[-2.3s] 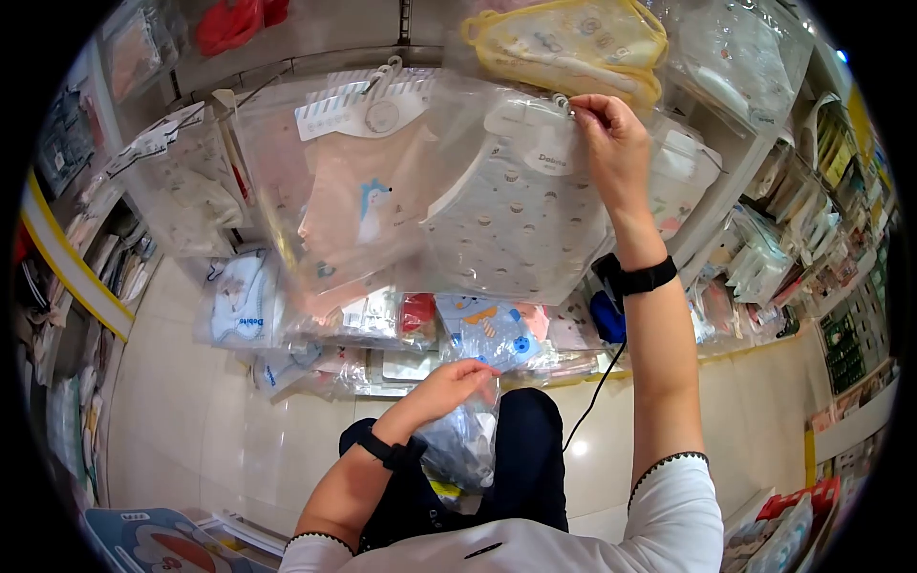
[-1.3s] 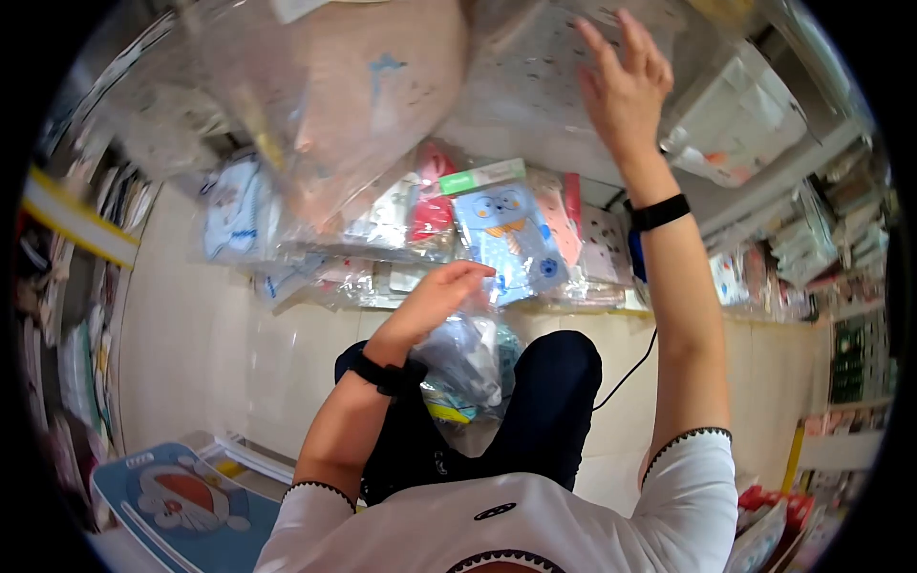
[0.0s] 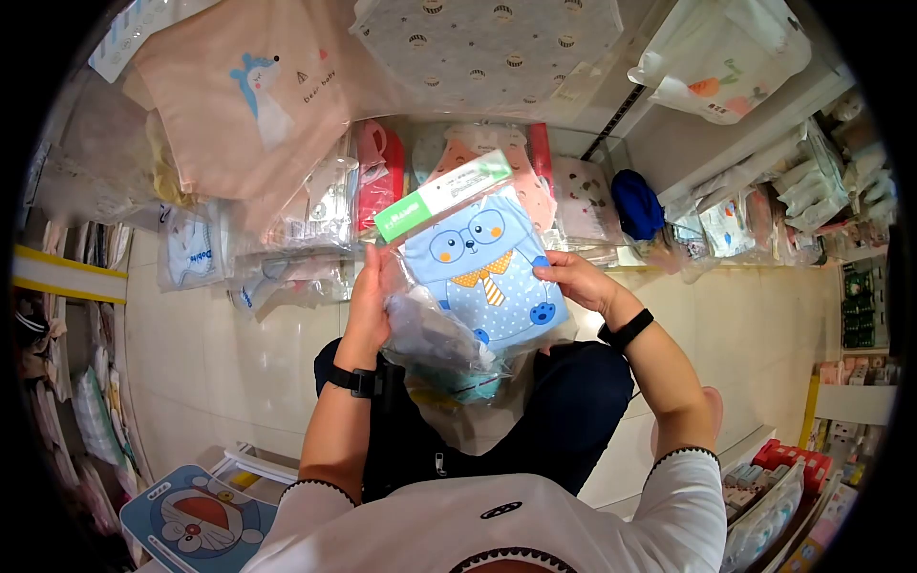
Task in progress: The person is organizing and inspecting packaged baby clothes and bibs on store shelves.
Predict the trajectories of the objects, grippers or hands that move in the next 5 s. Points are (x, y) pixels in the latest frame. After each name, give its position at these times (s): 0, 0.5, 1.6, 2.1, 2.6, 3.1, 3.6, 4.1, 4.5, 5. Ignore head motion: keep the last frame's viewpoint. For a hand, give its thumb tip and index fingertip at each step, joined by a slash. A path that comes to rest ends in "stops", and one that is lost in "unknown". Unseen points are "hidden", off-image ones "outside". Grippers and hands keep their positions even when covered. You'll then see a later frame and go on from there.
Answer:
pink patterned bib in hanger pack: (519, 175) (486, 202) (578, 280) (571, 213) (582, 127) (450, 27) (488, 18) (464, 29) stops
blue bear-print bib: (480, 275) (413, 332) (469, 342) (489, 345) (452, 363) (400, 387) (349, 375) (353, 352) (373, 311) (424, 284)
clear sleeve with green header: (464, 236) (396, 325) (505, 337) (547, 349) (488, 363) (414, 360) (350, 347) (350, 299) (432, 214) (483, 183)
clear bag with pale blue garment: (430, 332) (396, 355) (437, 336) (424, 311) (431, 340) (374, 385) (362, 375) (369, 350) (383, 344) (388, 343)
left hand: (387, 251)/(401, 238) (339, 270)/(362, 296) (491, 245)/(485, 224) (516, 193)/(506, 181) (418, 174)/(331, 81) (333, 202)/(311, 138) (302, 207)/(313, 221) (330, 212)/(331, 219) (339, 228)/(341, 222) (336, 255)/(343, 245)
right hand: (535, 274)/(521, 269) (553, 184)/(572, 174) (647, 268)/(635, 256) (598, 180)/(598, 156) outside unknown

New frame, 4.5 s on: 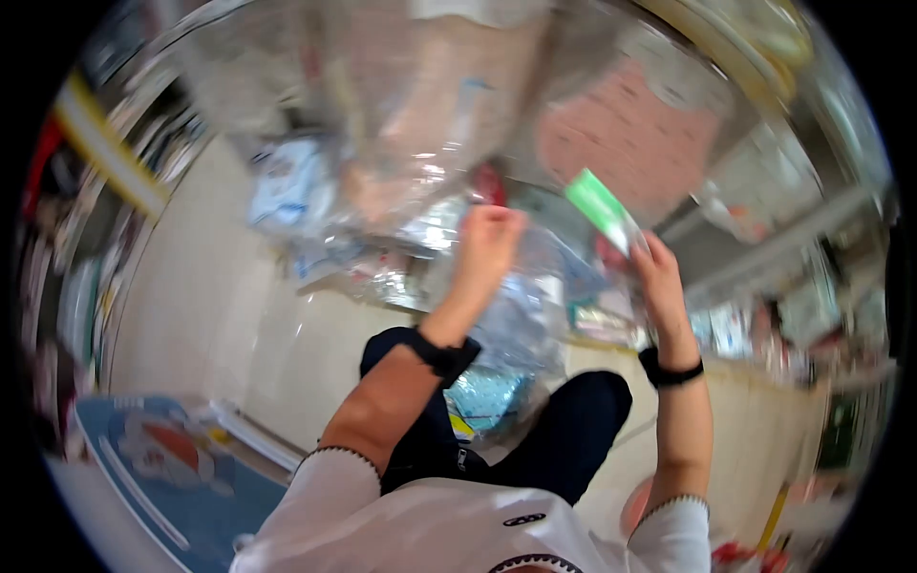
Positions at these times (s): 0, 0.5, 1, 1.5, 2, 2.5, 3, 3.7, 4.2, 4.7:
blue bear-print bib: (537, 279) (535, 288) (522, 295) (572, 316) (604, 340) (602, 318) (601, 330) (597, 392) (622, 381) (622, 362)
clear sleeve with green header: (602, 229) (611, 223) (581, 243) (575, 223) (590, 241) (582, 240) (554, 251) (521, 334) (573, 321) (567, 317)
clear bag with pale blue garment: (509, 318) (478, 334) (433, 307) (518, 375) (511, 394) (543, 385) (551, 445) (533, 461) (562, 432) (578, 423)
left hand: (518, 219)/(509, 218) (472, 245)/(470, 242) (500, 287)/(494, 268) (524, 289)/(535, 294) (558, 318)/(569, 319) (562, 319)/(568, 317) (563, 358)/(559, 365) (567, 401)/(535, 363) (580, 377)/(569, 355) (610, 369)/(583, 353)
right hand: (634, 245)/(620, 234) (640, 237)/(631, 225) (610, 251)/(605, 243) (630, 327)/(620, 310) (652, 328)/(639, 316) (652, 342)/(641, 320) (665, 344)/(648, 306) (626, 392)/(599, 377) (638, 372)/(613, 354) (637, 348)/(615, 336)

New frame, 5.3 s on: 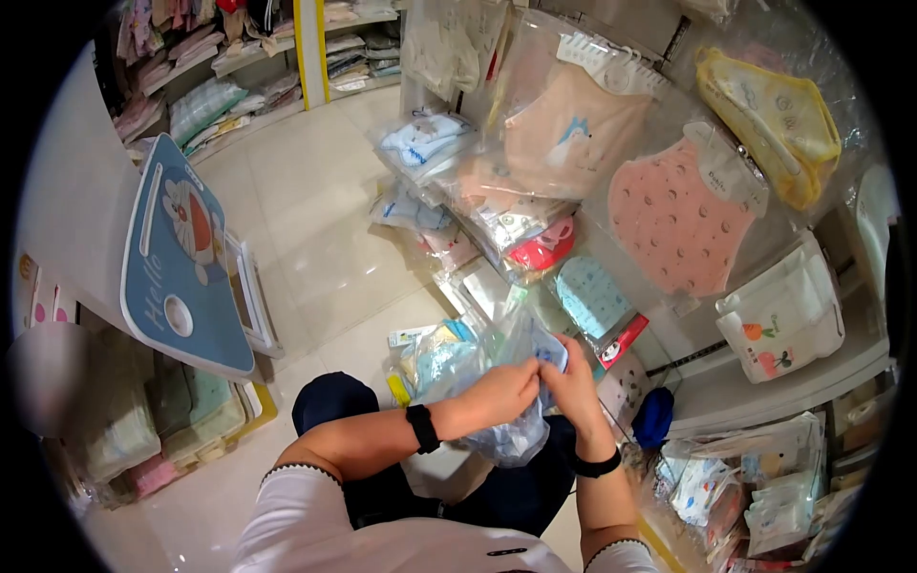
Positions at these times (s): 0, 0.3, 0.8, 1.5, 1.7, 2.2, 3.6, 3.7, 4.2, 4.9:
blue bear-print bib: (530, 358) (550, 366) (534, 403) (528, 407) (535, 404) (528, 403) (527, 362) (515, 361) (513, 373) (518, 378)
clear sleeve with green header: (513, 337) (518, 350) (512, 391) (509, 402) (515, 401) (510, 405) (514, 361) (511, 361) (520, 363) (517, 373)
clear bag with pale blue garment: (494, 427) (484, 419) (475, 434) (482, 447) (489, 440) (494, 439) (487, 419) (487, 417) (484, 403) (485, 419)
left hand: (537, 377)/(531, 376) (521, 341)/(520, 354) (530, 380)/(524, 387) (514, 374)/(515, 382) (516, 366)/(527, 370) (517, 364)/(514, 378) (512, 343)/(503, 356) (506, 346)/(499, 356) (490, 313)/(484, 328) (491, 317)/(486, 328)
right hand: (544, 364)/(552, 336) (560, 389)/(553, 365) (530, 384)/(537, 382) (530, 383)/(535, 364) (541, 382)/(544, 356) (552, 357)/(552, 346) (524, 383)/(543, 345) (515, 382)/(530, 348) (557, 360)/(560, 345) (540, 412)/(533, 403)

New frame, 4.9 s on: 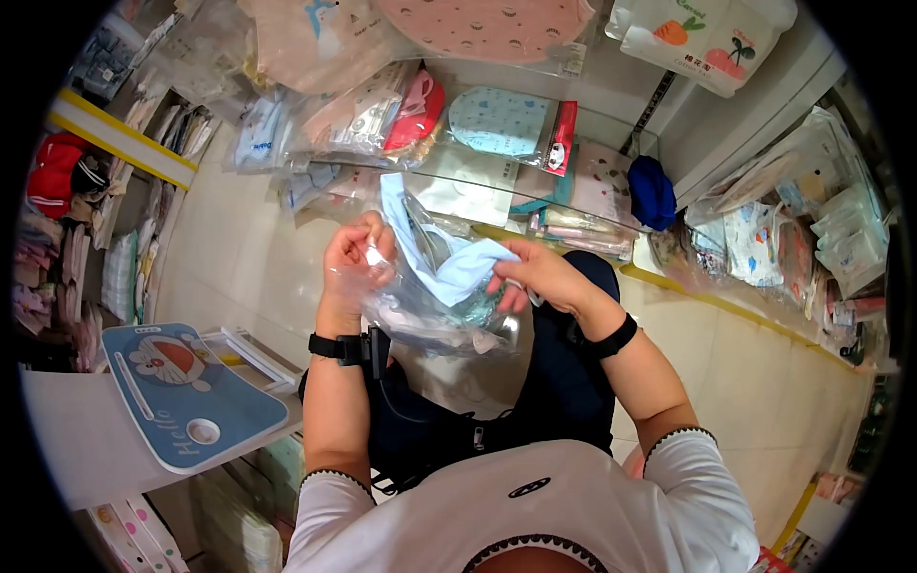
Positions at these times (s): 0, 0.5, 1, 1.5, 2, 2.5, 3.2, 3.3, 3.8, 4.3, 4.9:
blue bear-print bib: (441, 258) (453, 258) (471, 272) (463, 262) (474, 258) (451, 229) (482, 254) (480, 250) (471, 250) (490, 260) (466, 270)
clear sleeve with green header: (434, 255) (449, 244) (463, 272) (458, 266) (465, 266) (451, 236) (479, 250) (477, 251) (470, 243) (487, 260) (463, 273)
clear bag with pale blue garment: (437, 322) (457, 345) (454, 339) (464, 334) (456, 329) (462, 323) (453, 304) (451, 306) (434, 302) (439, 308) (447, 314)
left hand: (363, 227)/(367, 240) (445, 259)/(442, 278) (433, 251)/(432, 269) (441, 246)/(446, 263) (431, 242)/(435, 257) (407, 226)/(421, 241) (422, 205)/(432, 205) (415, 203)/(425, 206) (405, 204)/(416, 201) (451, 242)/(451, 212) (446, 252)/(443, 243)
right hand: (496, 273)/(487, 267) (474, 282)/(465, 270) (508, 286)/(499, 281) (489, 290)/(488, 292) (522, 267)/(499, 250) (501, 248)/(498, 249) (545, 183)/(536, 195) (535, 174)/(530, 183) (528, 179)/(523, 170) (546, 189)/(529, 176) (493, 263)/(484, 243)

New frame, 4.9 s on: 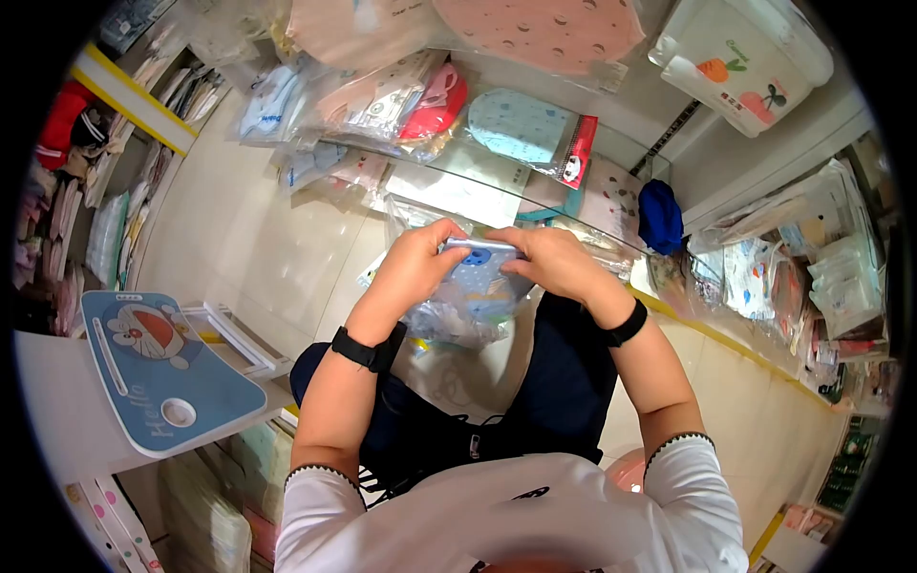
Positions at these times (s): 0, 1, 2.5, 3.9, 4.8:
blue bear-print bib: (480, 272) (481, 176) (417, 215) (339, 219) (365, 205)
clear sleeve with green header: (477, 275) (452, 188) (397, 196) (313, 208) (342, 194)
clear bag with pale blue garment: (456, 315) (372, 268) (444, 343) (385, 326) (412, 318)
dark blue cloth: (661, 216) (661, 216) (661, 216) (575, 223) (638, 269)
aqua bib pack with red header: (527, 129) (527, 129) (527, 129) (527, 129) (632, 181)
left hand: (462, 252)/(460, 242) (281, 181)/(281, 179) (406, 247)/(428, 247) (320, 253)/(343, 248) (350, 237)/(371, 233)
right hand: (509, 268)/(502, 247) (539, 168)/(536, 156) (513, 250)/(492, 229) (578, 177)/(567, 167) (668, 252)/(659, 243)

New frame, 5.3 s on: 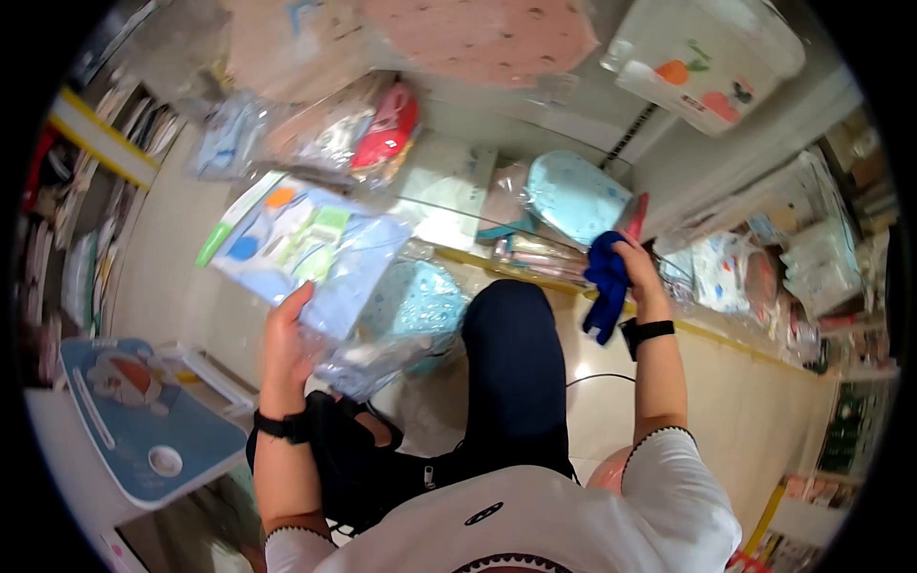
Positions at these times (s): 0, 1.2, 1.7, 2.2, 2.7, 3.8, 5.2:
blue bear-print bib: (315, 251) (315, 244) (318, 237) (309, 239) (302, 236) (281, 237) (233, 258)
clear sleeve with green header: (291, 241) (291, 233) (294, 227) (284, 229) (282, 225) (252, 233) (217, 261)
clear bag with pale blue garment: (380, 362) (371, 360) (374, 354) (366, 350) (354, 343) (346, 348) (294, 318)
dark blue cloth: (608, 279) (601, 224) (595, 219) (563, 234) (618, 306) (585, 284) (585, 284)
aqua bib pack with red header: (582, 199) (605, 183) (612, 172) (594, 197) stops
left hand: (308, 286)/(325, 275) (301, 278)/(322, 270) (300, 274)/(326, 266) (292, 273)/(314, 264) (287, 267)/(309, 259) (289, 278)/(307, 271) (247, 276)/(254, 274)
right hand: (616, 244)/(613, 233) (643, 213)/(629, 186) (621, 215)/(622, 192) (586, 225)/(584, 213) (644, 296)/(644, 285) (588, 269)/(580, 264) (460, 274)/(461, 265)

